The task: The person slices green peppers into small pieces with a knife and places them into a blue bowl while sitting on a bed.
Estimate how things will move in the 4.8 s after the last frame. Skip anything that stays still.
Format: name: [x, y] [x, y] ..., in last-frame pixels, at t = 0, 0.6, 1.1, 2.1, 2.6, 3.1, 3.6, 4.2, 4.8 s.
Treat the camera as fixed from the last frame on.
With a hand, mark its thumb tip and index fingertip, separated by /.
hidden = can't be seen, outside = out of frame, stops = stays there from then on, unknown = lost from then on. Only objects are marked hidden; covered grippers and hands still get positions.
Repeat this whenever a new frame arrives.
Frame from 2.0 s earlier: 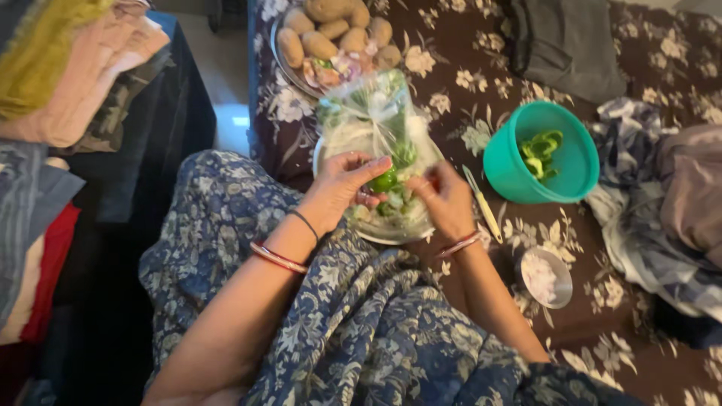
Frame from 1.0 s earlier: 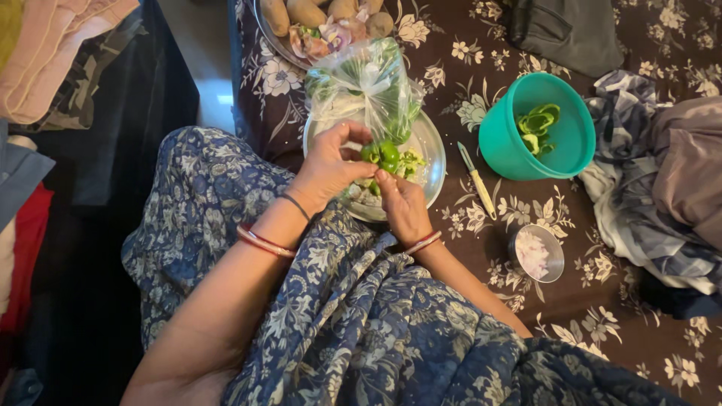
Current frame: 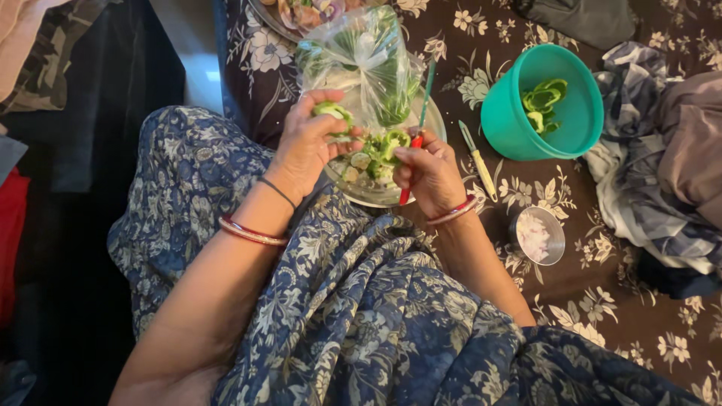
red-handled knife: [420, 130] [380, 135] [374, 124] [401, 115] [406, 124] [403, 118] [508, 106] [404, 120] [394, 121]
small green pepper: [333, 117] [354, 160] [358, 164] [346, 146] [373, 135] [355, 147] [337, 151] [364, 149] [366, 137]
left hand: [340, 121]/[338, 98] [369, 150]/[368, 152] [365, 144]/[361, 147] [350, 129]/[358, 128] [357, 143]/[368, 122] [359, 127]/[359, 135] [322, 91]/[356, 115] [342, 122]/[355, 124] [358, 143]/[365, 124]
right hand: [401, 150]/[403, 136] [378, 154]/[383, 137] [369, 152]/[374, 157] [391, 143]/[396, 122] [390, 130]/[392, 110] [382, 139]/[385, 130] [480, 114]/[477, 104] [382, 140]/[384, 138] [371, 146]/[378, 132]

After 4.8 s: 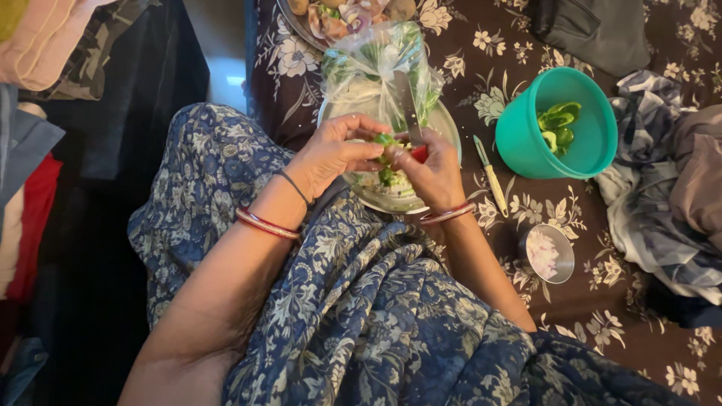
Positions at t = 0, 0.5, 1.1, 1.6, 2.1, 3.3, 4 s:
red-handled knife: [414, 131] [391, 125] [380, 120] [430, 126] [430, 127] [656, 89] [496, 151]
small green pepper: [386, 144] [382, 149] [380, 147] [378, 145] [377, 127] [577, 114] hidden
clear plastic bag of peppers: [380, 72] [380, 72] [380, 72] [380, 72] [380, 72] [380, 72] [392, 83]
left hand: [378, 149]/[386, 132] [382, 157]/[384, 147] [380, 152]/[377, 143] [363, 127]/[371, 130] [370, 144]/[372, 115] [362, 109]/[359, 96] [348, 70]/[325, 48]
right hand: [390, 153]/[397, 140] [383, 160]/[392, 147] [380, 153]/[387, 146] [414, 144]/[408, 134] [404, 140]/[419, 137] [599, 111]/[611, 107] [464, 167]/[467, 163]

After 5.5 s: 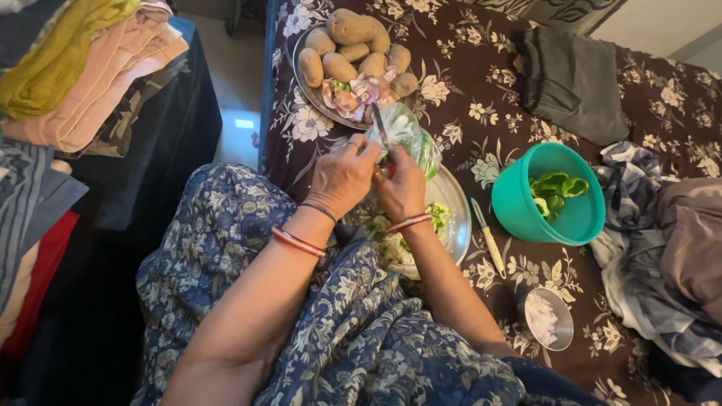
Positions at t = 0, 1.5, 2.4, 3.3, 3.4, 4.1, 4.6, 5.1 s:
red-handled knife: [382, 135] [443, 183] hidden [461, 204] [449, 186] [448, 189] [461, 183] [433, 184]
green bell pepper: hidden [412, 181] [414, 194] [418, 185] [412, 195] [411, 190] [378, 180] [396, 195]
clear plastic bag of peppers: [402, 138] [390, 127] stops
left hand: [367, 161]/[371, 155] [394, 178]/[405, 172] [406, 202]/[410, 180] [407, 203]/[421, 170] [402, 208]/[423, 178] [394, 204]/[399, 169] [382, 201]/[385, 164] [397, 195]/[401, 189]
right hand: [370, 169]/[385, 153] [447, 199]/[436, 209] [419, 210]/[406, 208] [457, 196]/[441, 209] [440, 193]/[431, 197] [440, 194]/[439, 195] [440, 191]/[444, 191] [415, 199]/[419, 201]

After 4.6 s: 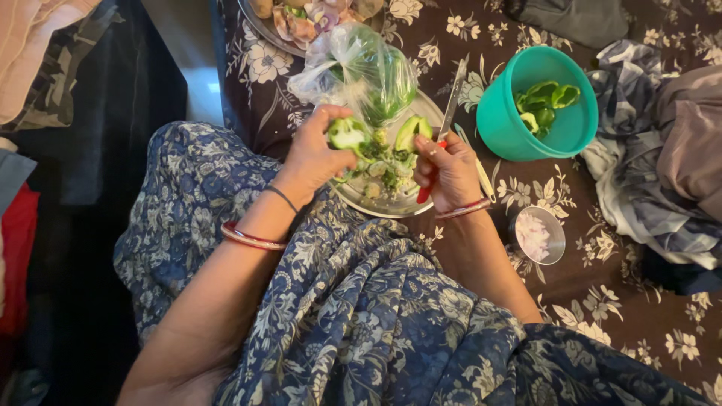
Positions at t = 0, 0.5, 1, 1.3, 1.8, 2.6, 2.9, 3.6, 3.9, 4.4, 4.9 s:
red-handled knife: [444, 130] [412, 134] [397, 128] [401, 127] [401, 133] [430, 113] [422, 124] [426, 161] [419, 152] [385, 137] [429, 135]
green bell pepper: [351, 136] [372, 151] [381, 168] [384, 166] [389, 173] [374, 137] [377, 142] [378, 152] [356, 173] [362, 152] [360, 152]
left hand: [357, 160]/[357, 116] [372, 151]/[377, 144] [375, 161]/[387, 154] [378, 160]/[388, 153] [379, 166]/[382, 158] [368, 137]/[372, 111] [373, 140]/[386, 125] [378, 148]/[389, 122] [370, 153]/[384, 145] [372, 162]/[370, 146] [365, 153]/[370, 146]
right hand: [422, 141]/[426, 141] [394, 154]/[399, 155] [374, 195]/[395, 159] [373, 186]/[387, 158] [373, 192]/[394, 161] [412, 132]/[409, 127] [402, 144]/[402, 129] [383, 168]/[404, 153] [388, 163]/[403, 143] [381, 160]/[399, 156] [398, 150]/[396, 151]

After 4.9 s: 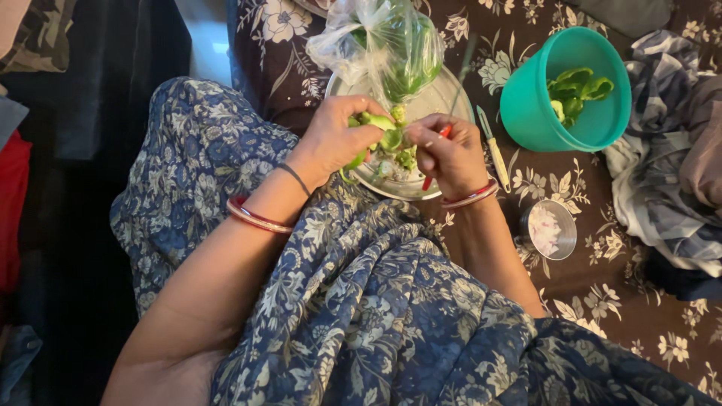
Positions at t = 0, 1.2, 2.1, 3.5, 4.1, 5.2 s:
red-handled knife: [450, 118] [420, 106] [413, 102] [576, 113] [435, 137] hidden
green bell pepper: [376, 131] [381, 122] [383, 133] [365, 115] [404, 130] [394, 112]
left hand: [381, 132]/[387, 125] [387, 130]/[391, 100] [391, 143]/[390, 116] [360, 114]/[370, 91] [392, 133]/[410, 103] [397, 137]/[394, 86]
right hand: [415, 132]/[413, 134] [399, 134]/[403, 121] [401, 133]/[401, 124] [546, 100]/[560, 94] [413, 155]/[422, 134] [403, 149]/[421, 146]

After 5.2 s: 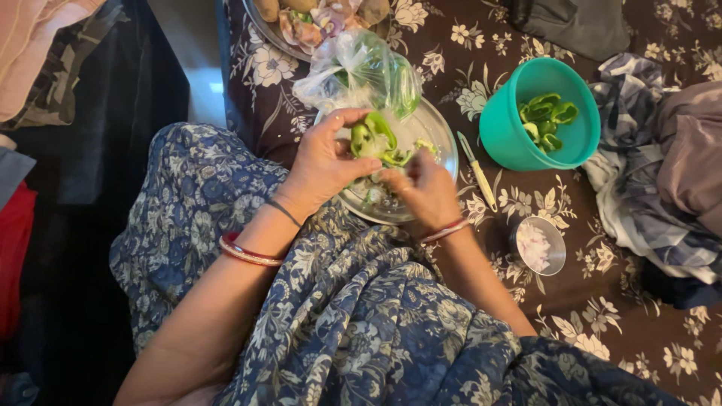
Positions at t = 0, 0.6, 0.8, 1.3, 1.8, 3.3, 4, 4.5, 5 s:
red-handled knife: hidden [407, 139] [433, 137] [428, 160] [599, 91] [444, 124] [484, 99] [410, 60] [429, 93]
green bell pepper: [373, 140] [379, 151] [385, 145] [377, 154] [362, 142] [358, 139] hidden hidden hidden
clear plastic bag of peppers: [360, 76] [360, 76] [360, 76] [360, 76] [360, 76] [360, 76] [360, 76] [359, 81] [364, 93]
left hand: [378, 162]/[372, 116] [373, 159]/[374, 144] [375, 153]/[369, 138] [374, 158]/[367, 149] [360, 153]/[365, 129] [357, 144]/[355, 122] [325, 134]/[321, 121] [336, 113]/[310, 94] [360, 128]/[346, 116]
right hand: [387, 172]/[405, 168] [392, 159]/[391, 139] [409, 152]/[405, 138] [414, 149]/[417, 152] [554, 110]/[581, 103] [414, 138]/[421, 129] [456, 114]/[465, 107] [377, 97]/[419, 81] [408, 111]/[424, 126]

